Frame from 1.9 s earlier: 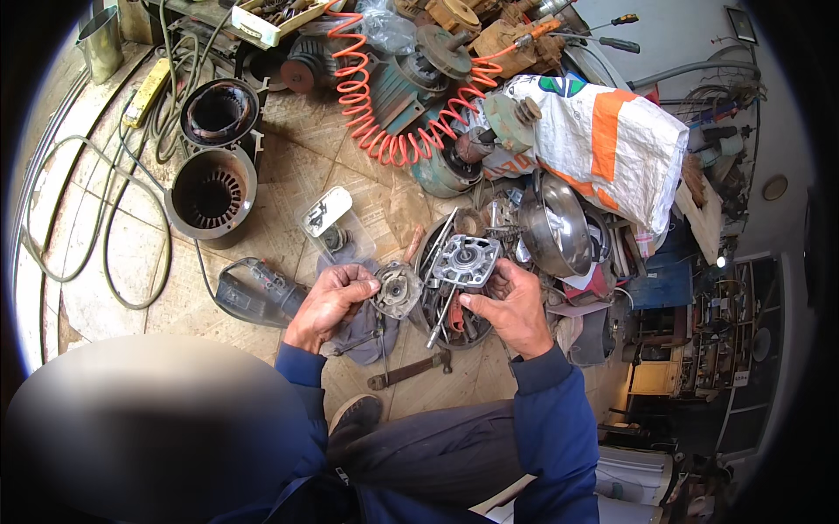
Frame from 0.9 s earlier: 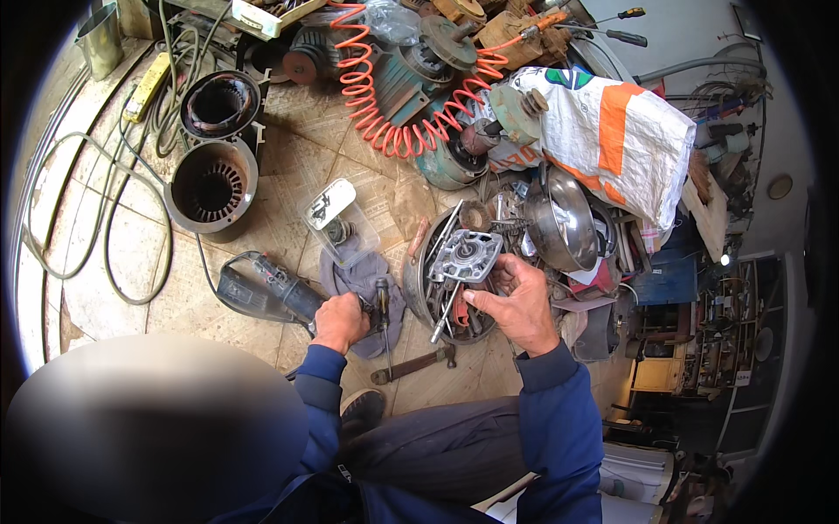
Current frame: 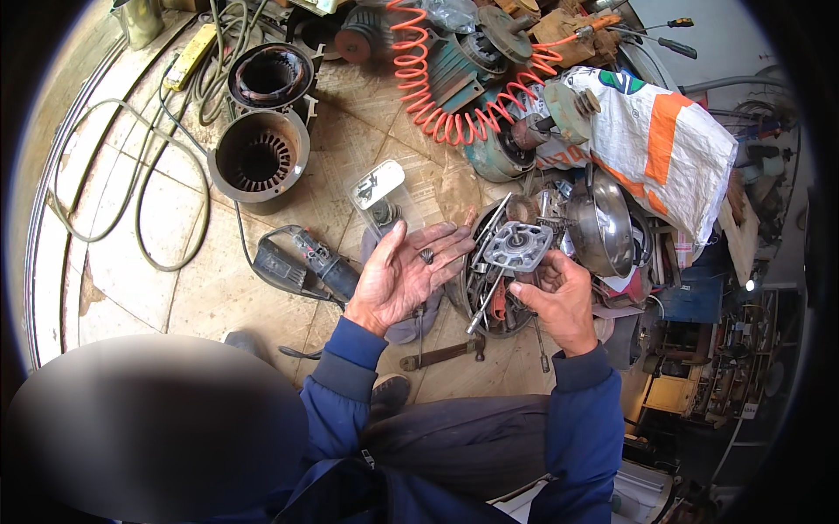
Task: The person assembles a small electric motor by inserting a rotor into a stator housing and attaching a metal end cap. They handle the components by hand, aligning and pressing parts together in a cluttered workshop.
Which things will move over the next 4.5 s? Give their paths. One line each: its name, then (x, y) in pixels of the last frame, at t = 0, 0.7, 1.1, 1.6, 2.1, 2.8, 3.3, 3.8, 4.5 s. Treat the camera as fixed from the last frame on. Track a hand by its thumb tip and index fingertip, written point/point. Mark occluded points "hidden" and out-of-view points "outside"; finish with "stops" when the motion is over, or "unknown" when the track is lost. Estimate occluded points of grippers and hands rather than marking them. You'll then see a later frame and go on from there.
motor rotor with square metal end plate: (519, 250) (513, 254) (498, 264) (494, 275) (495, 276) (496, 281) (495, 282) (496, 277) (502, 260)
small dark pinion gear: (426, 255) (436, 247) (442, 241) (467, 254) (469, 260) hidden hidden (474, 264) (496, 229)
left hand: (401, 218)/(456, 226) (425, 236)/(440, 232) (434, 227)/(450, 232) (463, 240)/(474, 248) (468, 250)/(465, 247) (473, 271)/(466, 261) (475, 276)/(469, 264) (428, 248)/(443, 222) (472, 265)/(480, 244)
right hand: (514, 284)/(523, 259) (513, 286)/(520, 259) (501, 295)/(514, 270) (500, 302)/(511, 276) (502, 300)/(513, 276) (500, 302)/(510, 275) (498, 307)/(509, 278) (498, 305)/(509, 279) (500, 286)/(498, 263)

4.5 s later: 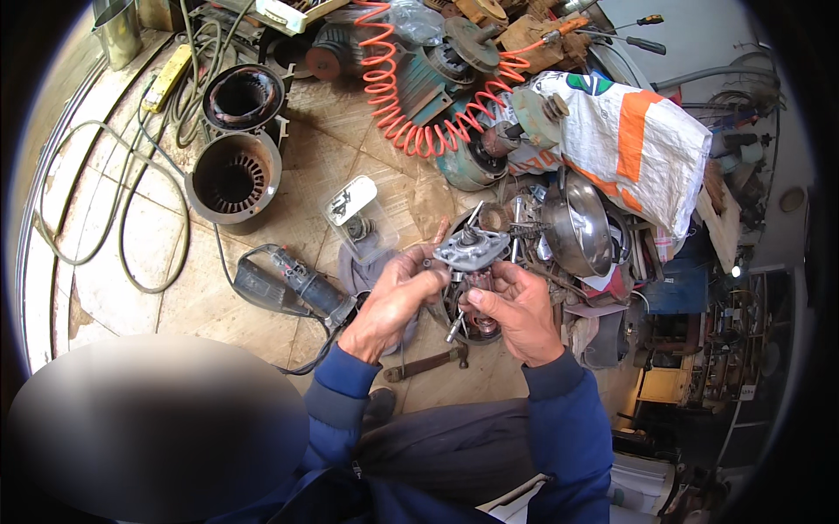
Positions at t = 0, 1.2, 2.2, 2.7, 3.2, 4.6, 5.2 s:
motor rotor with square metal end plate: (475, 269) (442, 272) (455, 296) (456, 298) stops
small dark pinion gear: (467, 238) (446, 256) (472, 290) (474, 295) (472, 299) stops
left hand: (445, 274)/(452, 254) (465, 294)/(473, 277) (452, 311)/(444, 297) (450, 316)/(443, 300) (448, 317)/(442, 300) (449, 322)/(445, 303) (456, 323)/(446, 306)
right hand: (473, 294)/(471, 271) (502, 276)/(505, 266) (491, 296)/(490, 279) (488, 303)/(488, 286) (487, 305)/(483, 290) (488, 299)/(492, 296) (488, 297)/(492, 295)

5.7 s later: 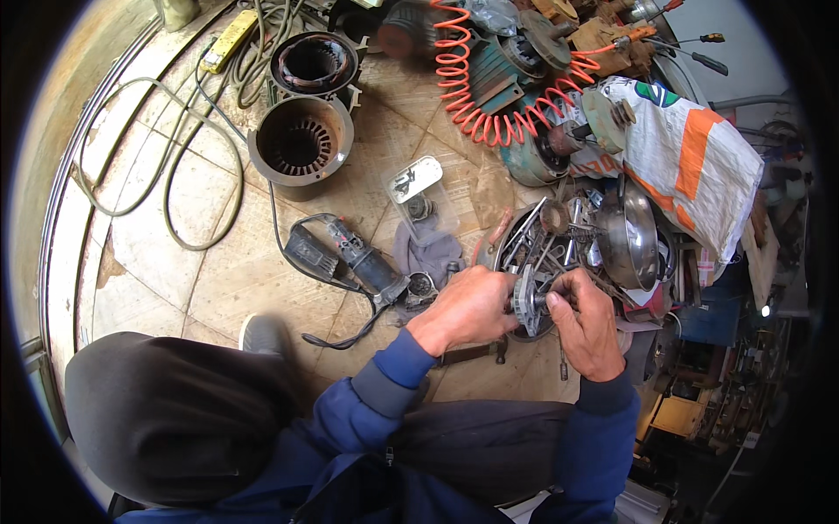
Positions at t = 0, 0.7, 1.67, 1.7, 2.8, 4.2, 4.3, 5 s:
motor rotor with square metal end plate: (523, 299) (532, 304) (501, 270) (501, 268) (530, 263) (495, 240) (492, 241) (482, 250)
small dark pinion gear: (540, 300) hidden (499, 227) (495, 223) (519, 213) (458, 190) (454, 195) (442, 206)
left hand: (510, 318)/(509, 298) (519, 324)/(511, 308) (514, 284)/(519, 263) (510, 282)/(516, 256) (518, 256)/(533, 251) (495, 232)/(493, 213) (495, 233)/(493, 214) (491, 247)/(498, 218)
right hand: (552, 294)/(559, 295) (557, 290)/(567, 304) (555, 279)/(560, 291) (551, 282)/(557, 292) (535, 274)/(518, 289) (510, 286)/(517, 277) (509, 288)/(516, 277) (503, 296)/(508, 298)

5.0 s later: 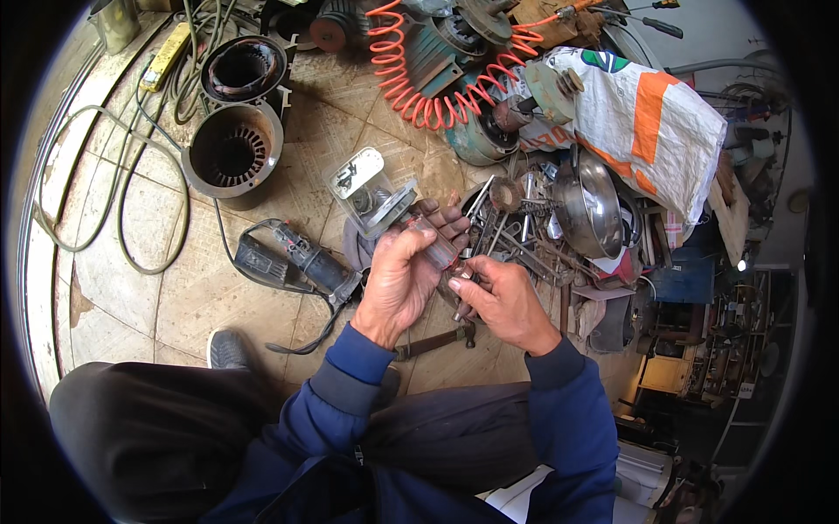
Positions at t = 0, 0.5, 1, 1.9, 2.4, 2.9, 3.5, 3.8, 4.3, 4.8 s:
motor rotor with square metal end plate: (426, 238) (441, 227) (439, 232) (433, 232) (425, 235) (425, 237) stops
small dark pinion gear: (380, 198) (398, 181) (398, 185) (391, 189) (372, 199) (370, 200) (369, 198) (371, 197) (367, 198) (363, 201)
left hand: (433, 234)/(439, 204) (456, 231)/(452, 214) (446, 235)/(460, 202) (453, 240)/(454, 211) (439, 238)/(448, 213) (433, 243)/(444, 211) (435, 240)/(442, 212) (436, 237)/(441, 211) (433, 233)/(440, 211) (425, 243)/(436, 210)
right hand: (454, 283)/(461, 284) (466, 275)/(470, 276) (462, 278)/(469, 291) (463, 281)/(472, 275) (460, 280)/(475, 265) (459, 282)/(469, 262) (476, 269)/(463, 260) (485, 261)/(465, 259) (488, 259)/(467, 257) (485, 261)/(467, 252)

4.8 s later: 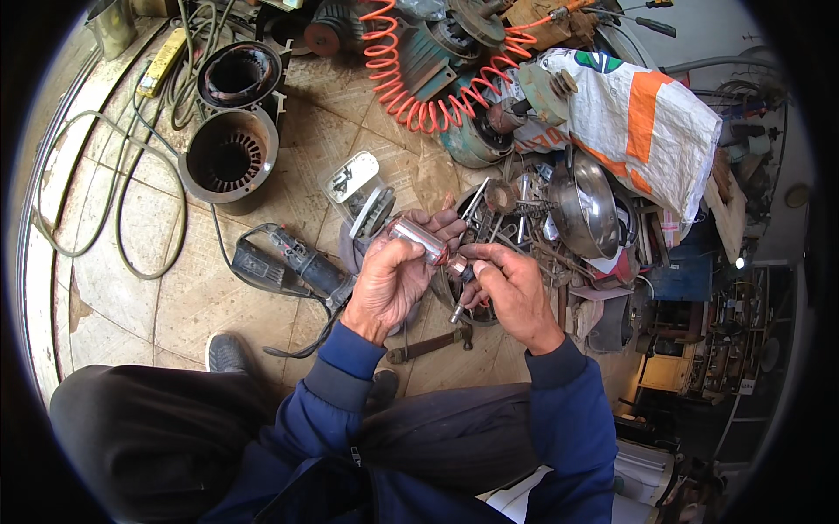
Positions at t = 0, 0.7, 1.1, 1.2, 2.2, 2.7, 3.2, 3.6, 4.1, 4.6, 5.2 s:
small dark pinion gear: (358, 204) (358, 203) (364, 204) (368, 204) (375, 198) (369, 200) (363, 201) (355, 209) stops
left hand: (419, 245)/(431, 213) (423, 238)/(432, 213) (423, 229)/(429, 211) (431, 231)/(441, 214) (438, 221)/(447, 221) (436, 217)/(448, 223) (441, 218)/(441, 230) (436, 218)/(430, 235) (436, 218)/(429, 238) (435, 218)/(423, 237) (433, 214)/(435, 227)
right hand: (479, 263)/(462, 254) (487, 259)/(479, 245) outside/(168, 465) unknown

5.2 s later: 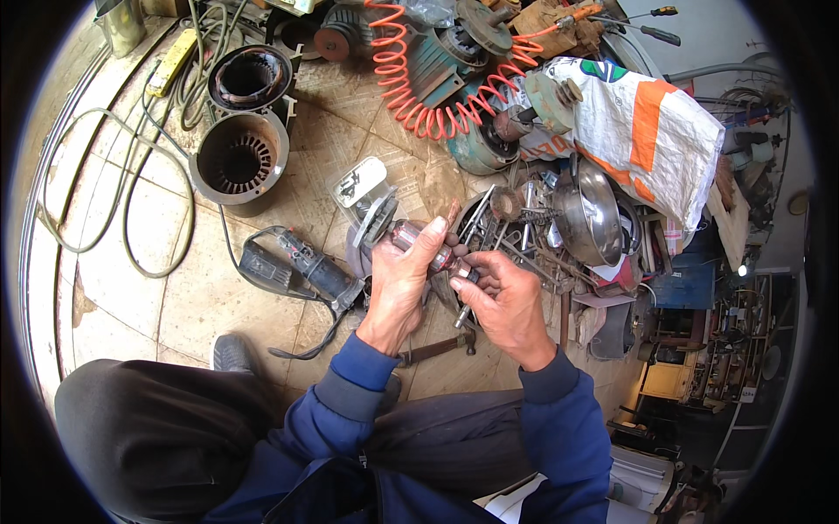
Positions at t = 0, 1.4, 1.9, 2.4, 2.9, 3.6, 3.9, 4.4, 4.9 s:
motor rotor with square metal end plate: (410, 240) (436, 252) (538, 251) (549, 254) (548, 252) (559, 262) (557, 258) (555, 261) (551, 262)
small dark pinion gear: (361, 210) (409, 218) (546, 208) (558, 203) (554, 209) (566, 216) (564, 207) (562, 208) (556, 207)
round dark gear and spindle assembly: hidden (367, 208) (367, 208) (367, 208) (367, 208) (372, 216) (374, 220) (371, 246) (374, 264)
left hand: (440, 220)/(442, 233) (450, 230)/(469, 226) (471, 266)/(474, 250) (379, 274)/(369, 267) (369, 212)/(361, 200) (374, 210)/(369, 205) (392, 242)/(382, 226) (383, 270)/(368, 251) (380, 283)/(366, 264)
right hand: (456, 284)/(465, 262) (447, 294)/(465, 261) (522, 271)/(517, 260) (529, 271)/(528, 265) (523, 269)/(524, 268) (538, 276)/(534, 273) (534, 272)/(534, 275) (532, 276)/(527, 274) (527, 278)/(526, 277)

